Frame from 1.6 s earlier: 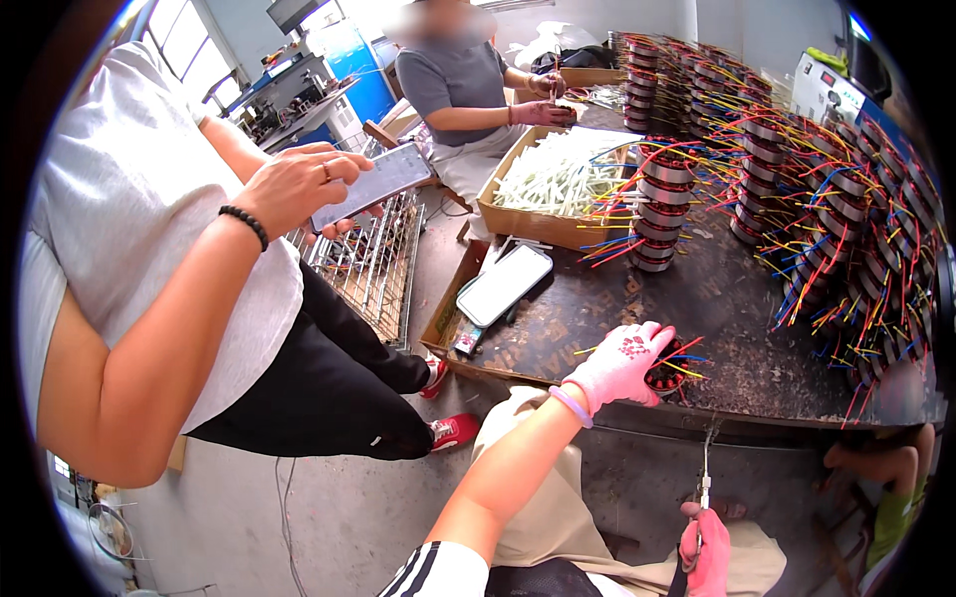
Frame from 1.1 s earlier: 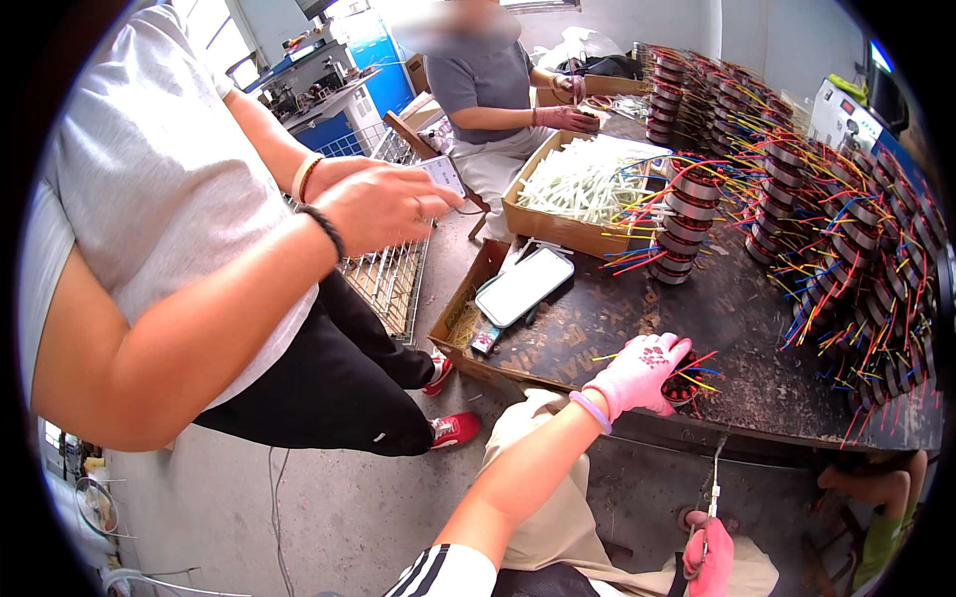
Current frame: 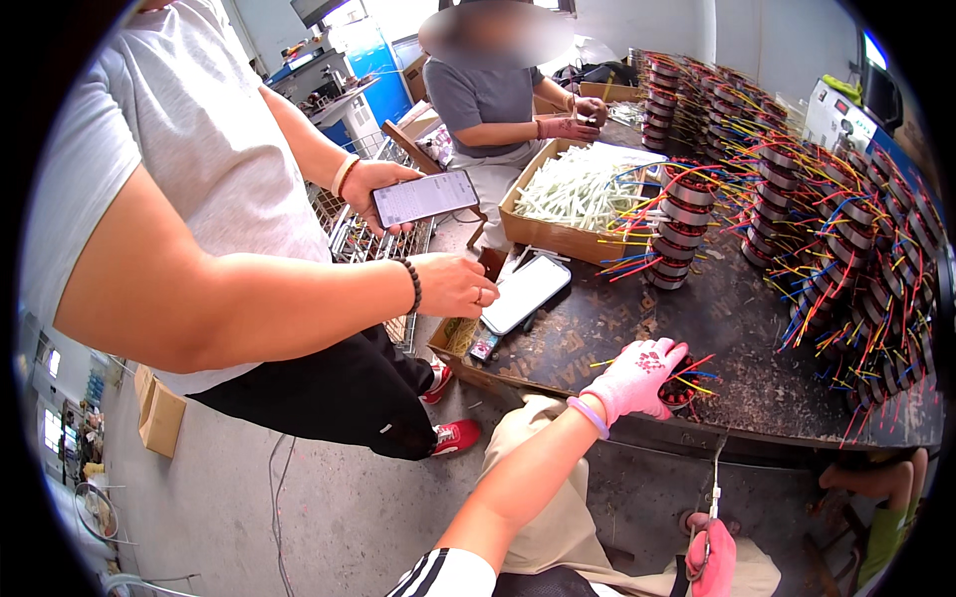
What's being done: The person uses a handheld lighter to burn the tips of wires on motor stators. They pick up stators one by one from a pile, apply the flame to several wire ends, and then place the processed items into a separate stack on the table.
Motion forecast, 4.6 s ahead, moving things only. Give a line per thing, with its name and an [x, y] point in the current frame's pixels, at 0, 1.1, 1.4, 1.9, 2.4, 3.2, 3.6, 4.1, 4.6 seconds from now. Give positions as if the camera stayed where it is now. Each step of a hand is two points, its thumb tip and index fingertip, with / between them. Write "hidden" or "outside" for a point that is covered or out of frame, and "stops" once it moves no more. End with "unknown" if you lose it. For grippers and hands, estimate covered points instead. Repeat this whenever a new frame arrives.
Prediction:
handheld torch lighter with thin nozzle: [715, 500] [739, 497] [729, 500] [716, 498] [717, 497] [723, 488] [709, 496] [730, 498] [730, 495]
right hand: [717, 520]/[693, 516] [735, 516]/[713, 513] [725, 521]/[703, 519] [718, 516]/[695, 513] [719, 517]/[697, 512] [722, 517]/[700, 510] [716, 513]/[692, 512] [730, 517]/[708, 512] [729, 516]/[709, 508]

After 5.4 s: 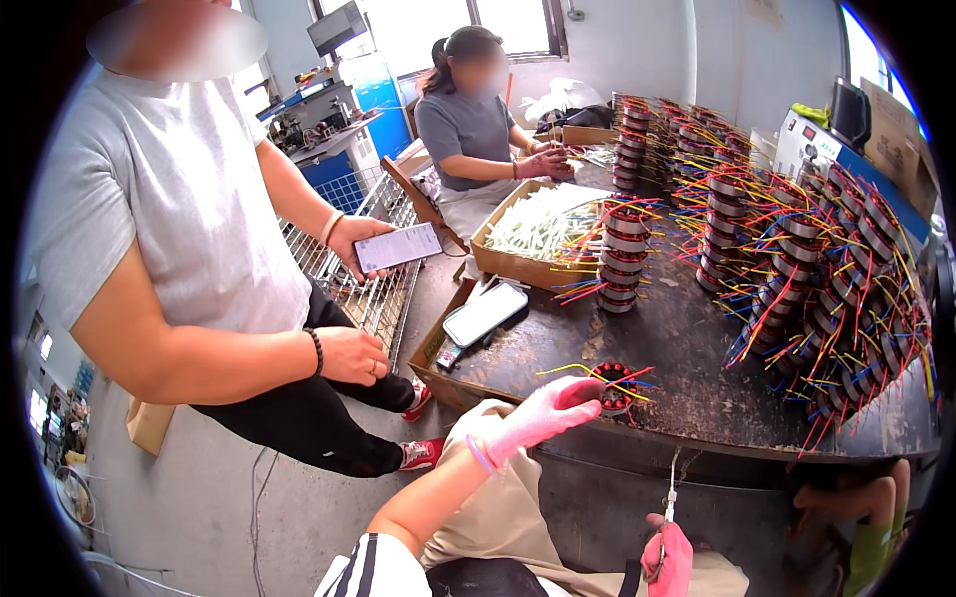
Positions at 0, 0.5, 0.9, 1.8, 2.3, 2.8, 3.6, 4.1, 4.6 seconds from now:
handheld torch lighter with thin nozzle: [671, 504] [649, 498] [644, 499] [652, 500] [642, 499] [663, 498] [673, 496] [683, 495] [698, 490]
smartphone with light-colored case: [485, 313] [485, 313] [485, 313] [485, 313] [485, 313] [487, 308] [491, 311] [482, 306] [511, 207]
left hand: [597, 410]/[604, 383] [597, 417]/[611, 356] [597, 417]/[615, 356] [608, 417]/[618, 357] [604, 417]/[617, 357] [483, 347]/[457, 297] [489, 349]/[467, 300] [470, 333]/[459, 294] [500, 235]/[480, 200]
right hand: [674, 523]/[651, 516] [653, 518]/[632, 518] [643, 518]/[626, 515] [652, 520]/[632, 519] [643, 521]/[624, 518] [665, 517]/[643, 522] [674, 517]/[653, 519] [680, 518]/[662, 513] [696, 510]/[676, 506]

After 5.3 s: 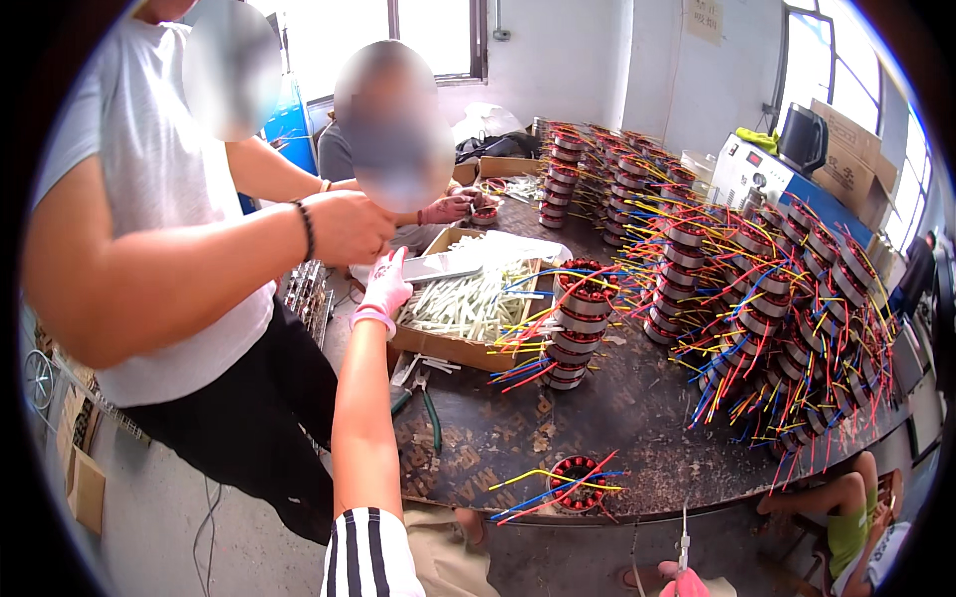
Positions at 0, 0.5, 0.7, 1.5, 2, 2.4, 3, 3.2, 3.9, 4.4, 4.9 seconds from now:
handheld torch lighter with thin nozzle: [684, 549] [659, 555] [646, 570] [620, 579] [615, 577] stops
smartphone with light-colored case: [433, 269] [498, 298] stops
left hand: [404, 285]/[402, 250] [418, 325]/[414, 298] [556, 518]/[566, 448] [566, 510]/[575, 444] stops
right hand: [686, 567]/[661, 564] [667, 577]/[643, 574] [648, 591]/[629, 586] outside outside/[599, 596] stops

